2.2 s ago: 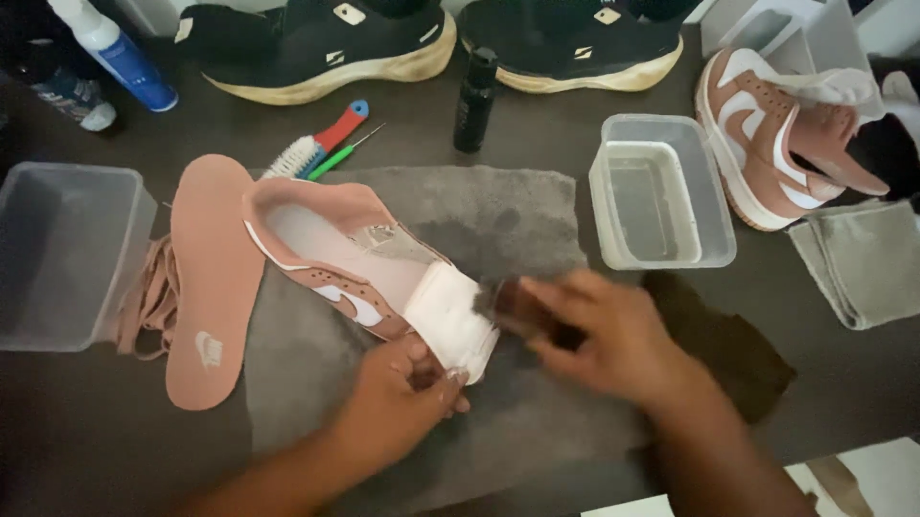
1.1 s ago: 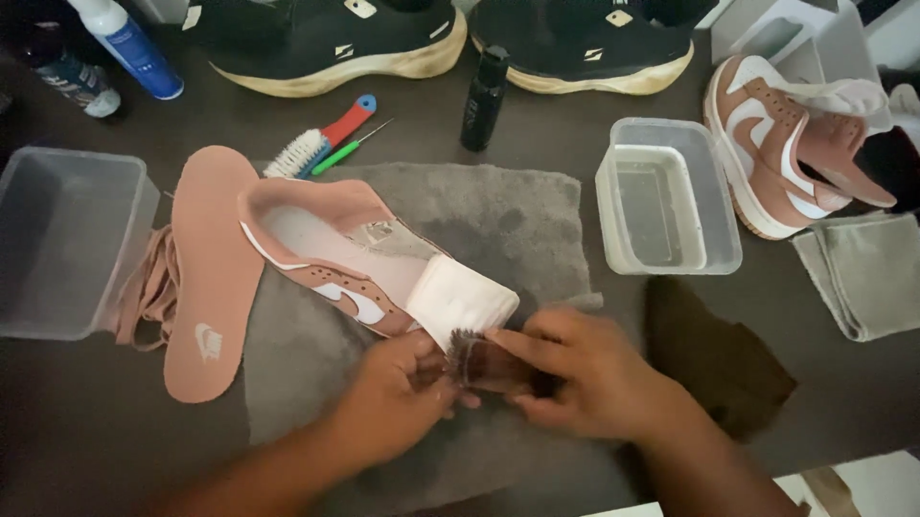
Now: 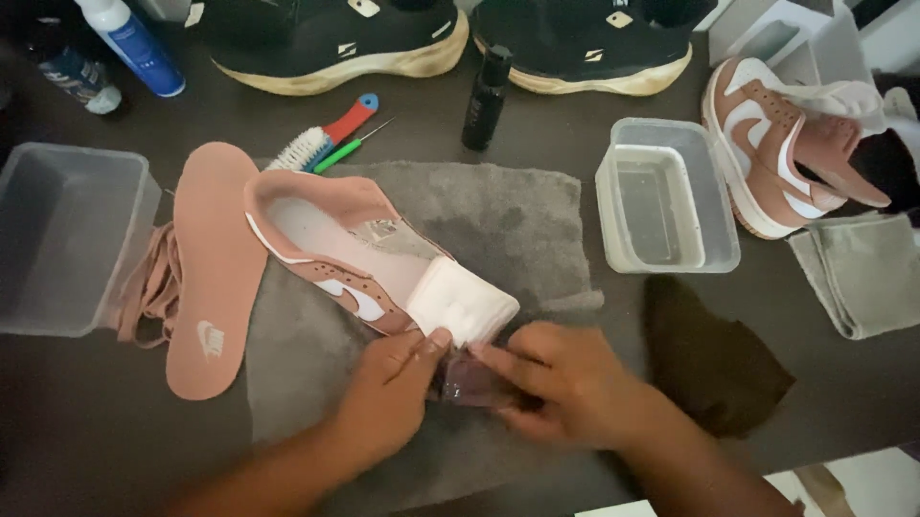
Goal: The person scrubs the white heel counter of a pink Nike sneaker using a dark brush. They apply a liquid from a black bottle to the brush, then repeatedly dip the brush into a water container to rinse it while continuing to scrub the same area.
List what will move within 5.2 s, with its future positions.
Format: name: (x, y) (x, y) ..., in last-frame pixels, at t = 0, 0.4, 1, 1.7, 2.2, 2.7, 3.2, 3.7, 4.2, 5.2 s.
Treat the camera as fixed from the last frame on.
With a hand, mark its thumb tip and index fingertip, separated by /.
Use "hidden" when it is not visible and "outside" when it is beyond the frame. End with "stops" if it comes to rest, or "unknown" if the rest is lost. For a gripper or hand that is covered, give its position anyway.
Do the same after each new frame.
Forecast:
dark bristle wooden brush: (479, 379) (524, 308) (489, 375) (538, 326) (513, 335) (520, 331) (515, 328) (508, 322) (498, 315) (497, 315)
left hand: (441, 335)/(424, 380) (441, 336)/(470, 358) (439, 335)/(463, 358) (462, 361)/(468, 366) (460, 363)/(475, 361) (462, 372)/(474, 373) (465, 378)/(474, 380) (467, 382)/(451, 400) (468, 381)/(469, 400) (472, 385)/(461, 410)
right hand: (499, 403)/(478, 351) (525, 338)/(529, 277) (504, 408)/(488, 342) (536, 336)/(528, 301) (510, 371)/(508, 311) (517, 363)/(514, 310) (512, 353)/(509, 302) (502, 344)/(506, 296) (508, 340)/(503, 287) (495, 344)/(500, 291)

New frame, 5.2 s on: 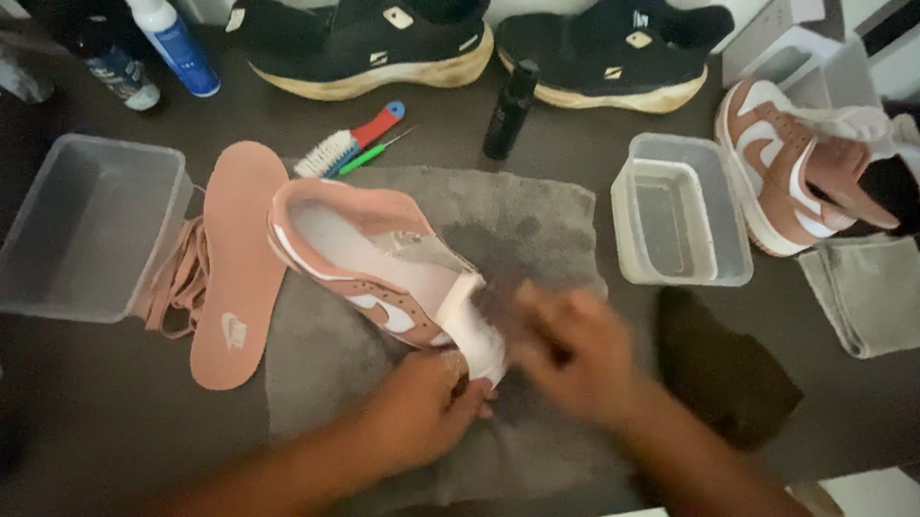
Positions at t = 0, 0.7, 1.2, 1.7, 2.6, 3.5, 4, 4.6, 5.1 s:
dark bristle wooden brush: (517, 316) (534, 314) (536, 316) (530, 333) (505, 368) (528, 340) (510, 358) (541, 325) (541, 322)
left hand: (488, 383)/(476, 407) (484, 373)/(479, 396) (483, 377)/(504, 382) (482, 374)/(485, 402) (467, 368)/(471, 396) (480, 365)/(470, 394) (470, 372)/(478, 394) (468, 371)/(464, 392) (458, 389)/(451, 399)
right hand: (513, 344)/(522, 292) (521, 345)/(549, 297) (526, 346)/(551, 304) (526, 367)/(543, 309) (507, 390)/(513, 366) (535, 343)/(530, 329) (517, 378)/(515, 345) (543, 353)/(557, 299) (543, 352)/(554, 295)

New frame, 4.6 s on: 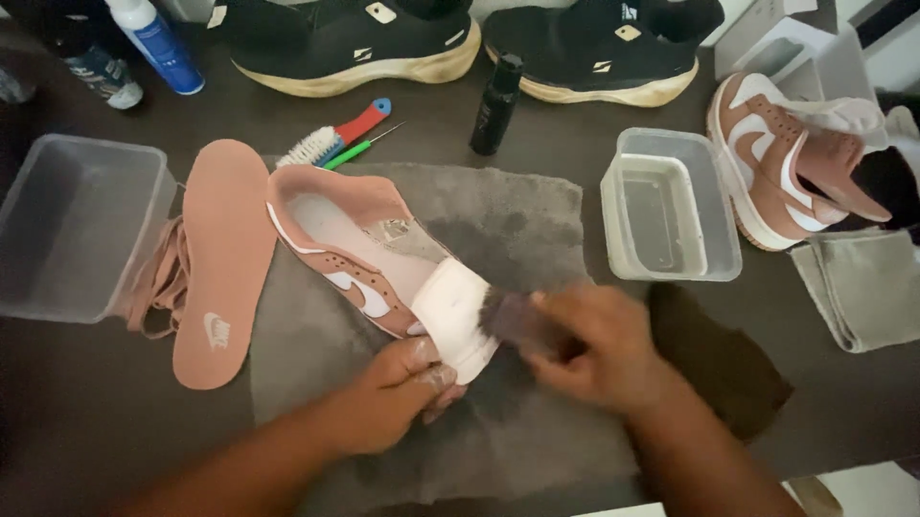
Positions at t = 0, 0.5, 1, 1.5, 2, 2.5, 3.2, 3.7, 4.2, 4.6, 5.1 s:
dark bristle wooden brush: (525, 325) (523, 322) (526, 317) (516, 333) (500, 355) (489, 377) (469, 397) (472, 397) (471, 397) (509, 343) (505, 355)
left hand: (452, 373)/(448, 394) (441, 391)/(434, 401) (443, 393)/(437, 405) (438, 394)/(433, 404) (442, 393)/(433, 407) (433, 392)/(427, 410) (423, 392)/(444, 410) (429, 394)/(463, 405) (433, 387)/(438, 410) (439, 388)/(446, 404) (442, 387)/(423, 402)
right hand: (527, 352)/(539, 298) (526, 352)/(535, 295) (527, 349)/(537, 291) (515, 359)/(522, 309) (504, 382)/(504, 339) (494, 401)/(489, 360) (480, 440)/(479, 376) (484, 445)/(483, 373) (478, 439)/(479, 372) (499, 390)/(517, 337) (505, 386)/(511, 333)

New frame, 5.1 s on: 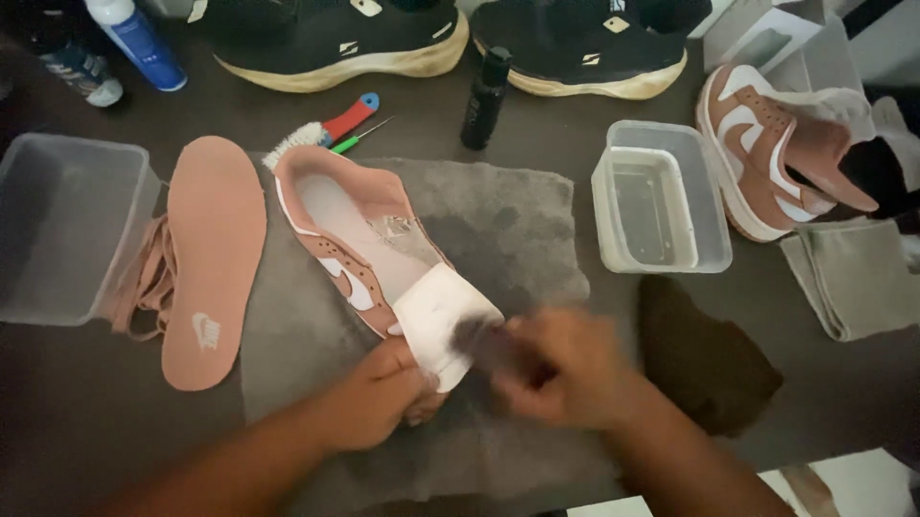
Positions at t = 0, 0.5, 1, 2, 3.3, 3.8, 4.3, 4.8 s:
dark bristle wooden brush: (500, 350) (494, 357) (485, 372) (463, 390) (502, 335) (517, 326) (497, 353) (470, 380)
left hand: (438, 383)/(418, 399) (439, 382)/(422, 399) (437, 380)/(419, 400) (426, 380)/(444, 389) (436, 385)/(423, 397) stops
right hand: (501, 381)/(507, 328) (498, 370)/(502, 347) (498, 408)/(503, 382) (460, 427)/(471, 367) (495, 366)/(515, 326) (504, 361)/(536, 310) (494, 383)/(502, 332) (478, 417)/(481, 362)

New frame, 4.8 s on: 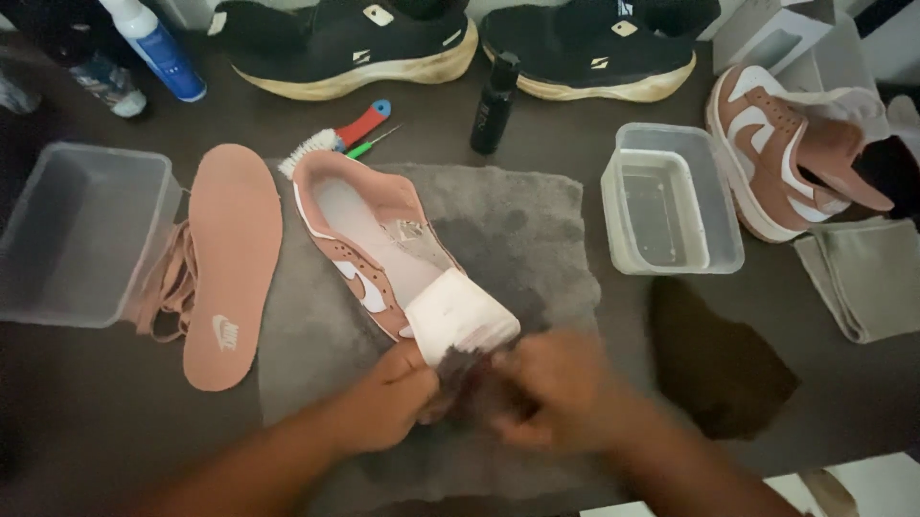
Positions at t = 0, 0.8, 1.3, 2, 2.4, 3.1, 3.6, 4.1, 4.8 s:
dark bristle wooden brush: (482, 381) (478, 392) (494, 367) (513, 350) (499, 363) (524, 331) (506, 353) (566, 284) (518, 217)
left hand: (438, 387)/(438, 398) (440, 385)/(436, 399) (439, 389)/(442, 397) (446, 384)/(430, 398) (442, 388)/(426, 402) (456, 378)/(437, 398) (455, 375)/(430, 396) (452, 379)/(434, 395) (466, 384)/(497, 374)
right hand: (490, 418)/(492, 363) (482, 433)/(489, 373) (496, 395)/(530, 391) (508, 370)/(541, 364) (501, 396)/(523, 371) (520, 367)/(538, 312) (507, 373)/(513, 346) (559, 305)/(583, 271) (506, 241)/(534, 198)

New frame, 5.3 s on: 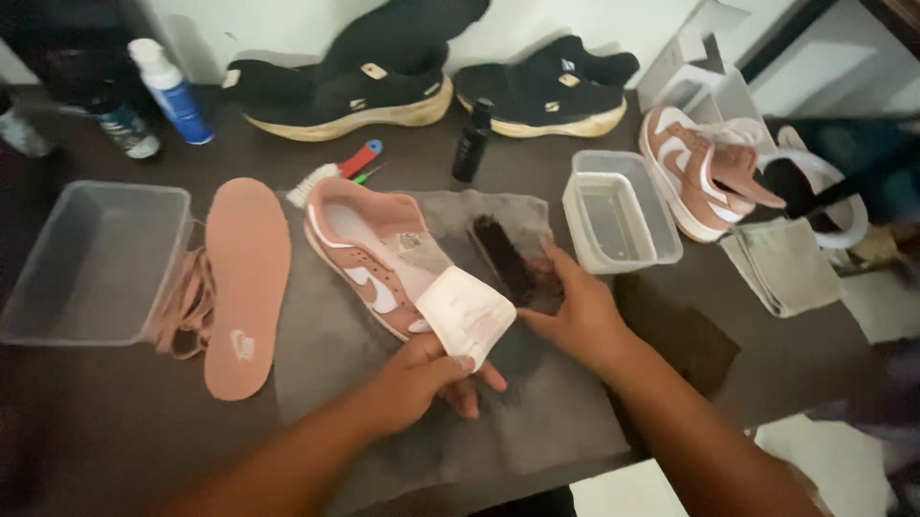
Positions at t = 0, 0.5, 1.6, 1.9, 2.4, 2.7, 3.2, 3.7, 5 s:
dark brown cloth: (680, 330) (656, 324) (474, 264) (423, 349) (489, 301) (509, 362) (493, 258) (437, 329) (414, 383)
left hand: (473, 363)/(498, 351) (474, 356)/(507, 368) (468, 348)/(498, 333) (469, 352)/(491, 340) (480, 352)/(508, 331) (474, 341)/(510, 327) (477, 354)/(503, 324) (471, 357)/(483, 372) (468, 368)/(490, 368)
right hand: (516, 317)/(542, 239) (640, 358)/(672, 307) (484, 293)/(490, 256) (465, 375)/(430, 345) (505, 335)/(507, 304) (535, 367)/(537, 374) (507, 286)/(507, 249) (465, 339)/(452, 329) (451, 390)/(436, 387)

